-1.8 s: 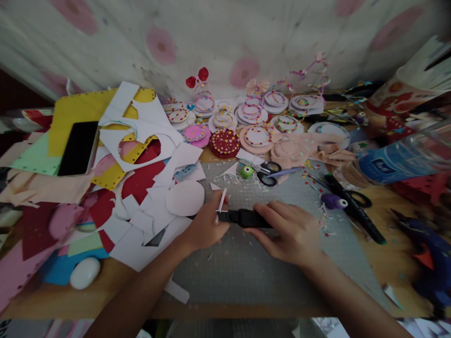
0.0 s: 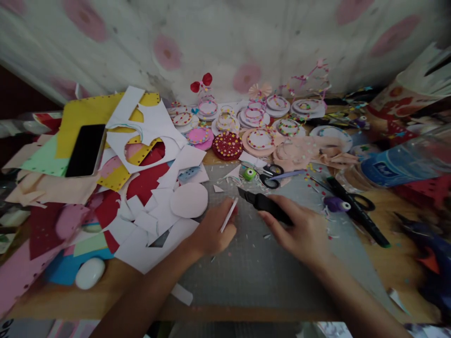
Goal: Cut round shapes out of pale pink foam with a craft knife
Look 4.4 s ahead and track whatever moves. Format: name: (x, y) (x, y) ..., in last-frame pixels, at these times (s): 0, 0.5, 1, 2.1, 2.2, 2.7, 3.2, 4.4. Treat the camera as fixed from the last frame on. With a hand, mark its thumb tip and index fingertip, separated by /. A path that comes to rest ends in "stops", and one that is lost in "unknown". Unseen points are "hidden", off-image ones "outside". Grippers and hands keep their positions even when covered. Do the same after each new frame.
black craft knife: (269, 207) (290, 190) (307, 222) (319, 216) (321, 216) (329, 214) (321, 208) (301, 208)
small pale pink foam disc: (229, 215) (218, 221) (160, 286) (231, 230) (269, 244) (281, 246) (252, 256) (230, 268)
left hand: (232, 225)/(234, 221) (231, 229)/(243, 228) (173, 291)/(192, 269) (229, 239)/(237, 235) (265, 255)/(270, 251) (273, 253)/(282, 249) (248, 253)/(247, 230) (223, 280)/(232, 263)
right hand: (264, 209)/(267, 198) (281, 192)/(279, 186) (299, 240)/(287, 220) (306, 221)/(305, 206) (310, 221)/(309, 206) (318, 217)/(316, 203) (305, 216)/(316, 205) (297, 223)/(298, 200)

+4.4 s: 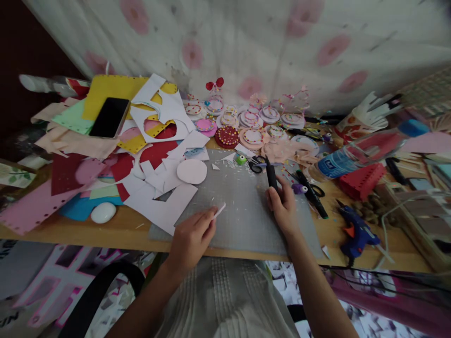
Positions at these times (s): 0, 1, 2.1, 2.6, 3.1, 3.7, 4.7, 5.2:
black craft knife: (273, 181) (257, 233) (270, 215) (274, 217) (275, 216) (253, 225) (245, 229) (245, 227)
small pale pink foam disc: (218, 211) (218, 217) (226, 216) (224, 208) (229, 209) (234, 220) stops
left hand: (212, 219)/(221, 208) (209, 226)/(220, 213) (219, 211)/(221, 203) (216, 215)/(218, 194) (222, 210)/(228, 196) (235, 249)/(241, 239) stops
right hand: (269, 190)/(272, 177) (265, 243)/(254, 220) (266, 222)/(265, 211) (270, 229)/(263, 215) (270, 227)/(265, 213) (262, 237)/(251, 216) (254, 235)/(241, 217) (254, 235)/(242, 216)

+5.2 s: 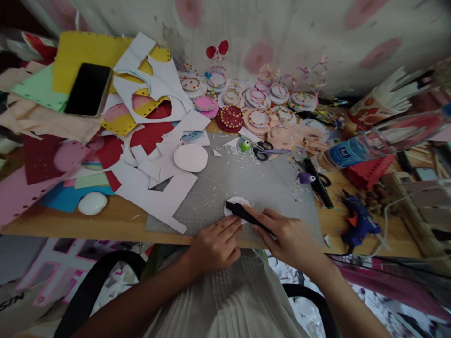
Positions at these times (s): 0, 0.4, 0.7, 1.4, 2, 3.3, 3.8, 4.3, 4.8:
black craft knife: (249, 218) (263, 211) (258, 214) (250, 220) (250, 217) (258, 207) (284, 196) (283, 197) (256, 229)
small pale pink foam disc: (237, 209) (237, 210) (237, 210) (238, 210) (238, 210) (238, 210) (238, 208) (234, 204) (218, 220)
left hand: (237, 243)/(245, 229) (236, 243)/(244, 228) (236, 243)/(244, 229) (237, 242)/(245, 229) (237, 242)/(245, 229) (236, 242)/(246, 229) (239, 233)/(249, 218) (225, 209)/(227, 211) (218, 221)/(215, 226)
right hand: (258, 226)/(245, 206) (262, 224)/(257, 197) (264, 226)/(256, 204) (257, 227)/(246, 210) (257, 222)/(248, 207) (266, 216)/(261, 201) (283, 203)/(277, 200) (283, 203)/(276, 198) (264, 240)/(255, 219)

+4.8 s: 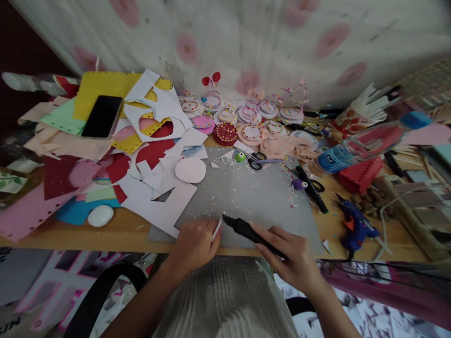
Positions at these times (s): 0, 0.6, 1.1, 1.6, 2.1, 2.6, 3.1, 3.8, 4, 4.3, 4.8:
black craft knife: (252, 235) (278, 212) (250, 239) (273, 219) (274, 206) (278, 207) (282, 207) (282, 207) (282, 207) (282, 206) (283, 201)
small pale pink foam disc: (217, 228) (216, 229) (217, 228) (218, 228) (194, 200) (193, 168) hidden hidden hidden hidden (222, 211)
large pale pink foam disc: (190, 170) (190, 170) (190, 170) (190, 170) (190, 170) (209, 189) (231, 211) (229, 209) (228, 209) (228, 209) (231, 214)
left hand: (217, 228)/(215, 234) (218, 230)/(215, 236) (216, 231)/(215, 237) (218, 231)/(214, 239) (195, 204)/(204, 196) (203, 181)/(198, 164) (239, 230)/(240, 192) (221, 240)/(232, 216) (221, 237)/(232, 216) (220, 226)/(223, 219) (222, 226)/(224, 201)
right hand: (261, 245)/(251, 225) (279, 220)/(275, 203) (261, 249)/(247, 227) (273, 225)/(268, 208) (270, 212)/(266, 207) (276, 213)/(272, 204) (277, 215)/(275, 203) (277, 215)/(276, 202) (277, 215)/(276, 204) (277, 214)/(277, 206) (280, 211)/(282, 197)

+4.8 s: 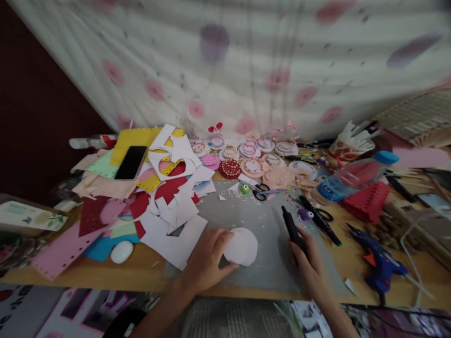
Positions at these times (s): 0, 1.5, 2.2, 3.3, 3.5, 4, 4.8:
black craft knife: (293, 233) (275, 226) (280, 232) stops
small pale pink foam disc: (234, 245) (220, 231) stops
pale foam sheet with one round hole: (175, 162) (152, 151) (169, 214) (165, 232) (160, 239) (144, 248) (165, 248)
notched pale foam scrap with long arm: (175, 243) (175, 243) (175, 243) (178, 263) (157, 268) (133, 277) (148, 286)
pale foam scrap with small square cutout: hidden (169, 213) (169, 213) (190, 190) (194, 186) (185, 188) (159, 226)
left hand: (235, 261)/(235, 234) (130, 159)/(136, 163) (143, 250)/(157, 250) (154, 241)/(155, 233) (143, 244)/(139, 231) (127, 250)/(130, 245) (152, 247)/(150, 234)
right hand: (292, 244)/(291, 228) (276, 234)/(278, 226) (255, 221)/(238, 216) (188, 219)/(188, 212) (189, 202)/(191, 203) (205, 189)/(207, 194) (175, 220)/(181, 208)

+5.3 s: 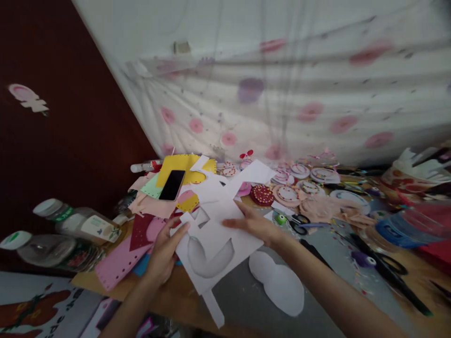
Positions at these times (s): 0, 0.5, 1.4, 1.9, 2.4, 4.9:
pale foam sheet with one round hole: (215, 242) (162, 190) (160, 185) (160, 185) (155, 186) (156, 187)
pale foam scrap with small square cutout: (211, 222) (163, 187) hidden hidden hidden hidden
large pale foam sheet with several holes: hidden hidden (189, 223) (189, 223) hidden (197, 206)
black smartphone: (172, 185) (172, 185) (180, 172) (180, 172) (180, 171) hidden
left hand: (187, 223)/(183, 217) (144, 189)/(139, 190) (185, 180)/(183, 179) (187, 203)/(190, 187) (176, 193)/(186, 179) (174, 190)/(184, 182)
right hand: (223, 221)/(221, 206) (219, 199)/(216, 202) (208, 207)/(208, 202) (193, 184)/(191, 186) unknown

